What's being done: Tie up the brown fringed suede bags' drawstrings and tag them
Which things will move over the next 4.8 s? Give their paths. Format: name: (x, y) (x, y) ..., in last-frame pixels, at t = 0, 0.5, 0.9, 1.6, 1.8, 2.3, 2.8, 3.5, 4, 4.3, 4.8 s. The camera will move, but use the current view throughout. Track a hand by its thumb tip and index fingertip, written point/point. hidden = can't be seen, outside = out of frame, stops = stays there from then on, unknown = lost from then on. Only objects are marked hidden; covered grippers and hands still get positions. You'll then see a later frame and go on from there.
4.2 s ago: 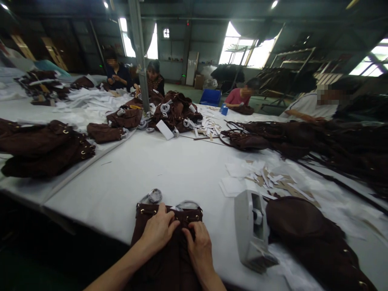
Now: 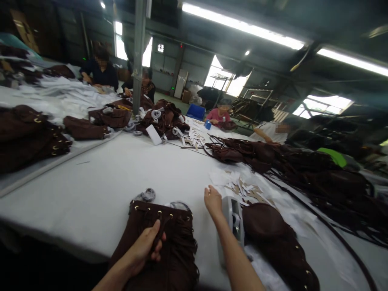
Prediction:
brown fringed suede bag: (158, 247) (157, 247) (156, 258) (155, 265) stops
white wrapping paper piece: hidden (204, 193) (191, 220) (165, 244) (164, 242) (161, 245) (159, 249) (158, 242) (153, 249) (151, 252) (147, 249)
left hand: (159, 220)/(164, 237) (151, 215)/(166, 234) (163, 235)/(161, 243) (161, 242)/(159, 260) (166, 254)/(155, 271) (162, 238)/(159, 245) (161, 241)/(158, 242) (158, 245)/(153, 250) (157, 239)/(150, 244) (156, 243)/(151, 247) (153, 243)/(157, 239)
right hand: (202, 190)/(205, 188) (208, 185)/(210, 186) (201, 217)/(197, 210) (167, 244)/(164, 242) (165, 242)/(164, 238) (163, 243)/(164, 234) (167, 258)/(167, 244) (157, 263)/(151, 252) (159, 253)/(156, 252) (155, 237)/(154, 243) (154, 235)/(153, 244)

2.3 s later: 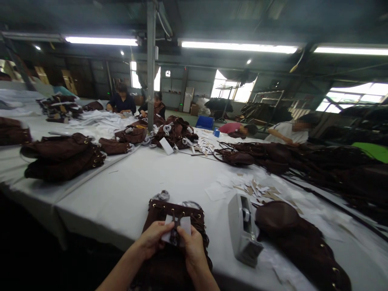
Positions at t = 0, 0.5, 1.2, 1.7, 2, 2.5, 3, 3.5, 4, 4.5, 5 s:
white wrapping paper piece: (176, 228) (175, 231) (174, 226) (170, 230) (169, 233) (166, 231) (168, 235) (174, 232) (171, 239) (175, 239) (172, 244)
left hand: (176, 220)/(175, 229) (176, 222)/(174, 227) (175, 228)/(170, 232) (173, 221)/(168, 227) (172, 226)/(169, 230) (170, 224)/(173, 225) (168, 230)/(170, 225) (172, 240)/(178, 230) (170, 228)/(173, 231) (176, 232)/(176, 240) (176, 239)/(174, 241)
right hand: (178, 225)/(179, 221) (182, 237)/(182, 229) (174, 241)/(169, 233) (176, 232)/(173, 234) (171, 221)/(171, 228) (171, 220)/(171, 229) (171, 223)/(172, 231) (174, 223)/(174, 229) (172, 221)/(175, 231) (183, 218)/(181, 235) (262, 233)/(257, 240)

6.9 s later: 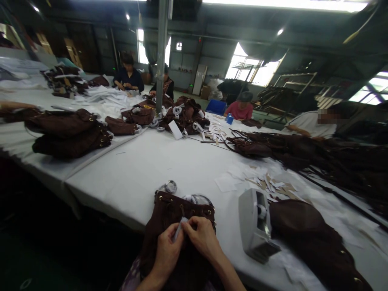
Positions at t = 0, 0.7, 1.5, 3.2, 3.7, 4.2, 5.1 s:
piece of clear tape: hidden hidden hidden (270, 235) (280, 255) (268, 277) (177, 235)
right hand: (184, 221)/(187, 231) (189, 226)/(190, 230) (191, 222)/(189, 229) (278, 237)/(270, 244) (285, 263)/(280, 264) (271, 273)/(267, 279) (180, 230)/(183, 244)

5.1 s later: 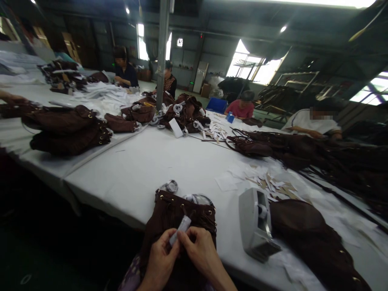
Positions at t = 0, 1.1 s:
left hand: (180, 236)/(180, 233) (181, 228)/(180, 227)
right hand: (180, 230)/(184, 244) (186, 230)/(183, 232)

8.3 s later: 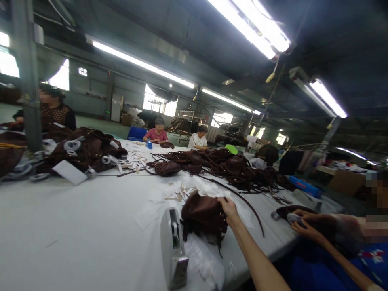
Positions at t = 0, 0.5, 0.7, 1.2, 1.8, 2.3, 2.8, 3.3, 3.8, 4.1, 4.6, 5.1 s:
brown fringed suede bag: (204, 216) (153, 160) (73, 257) outside outside outside outside outside outside outside outside outside
right hand: (217, 197)/(218, 199) (181, 147)/(183, 146) (120, 232)/(126, 232) outside outside (145, 274)/(149, 244) (127, 279)/(129, 253) (117, 281)/(131, 257) outside/(116, 283) (124, 268)/(123, 261) (136, 281)/(137, 274) (102, 250)/(106, 256)

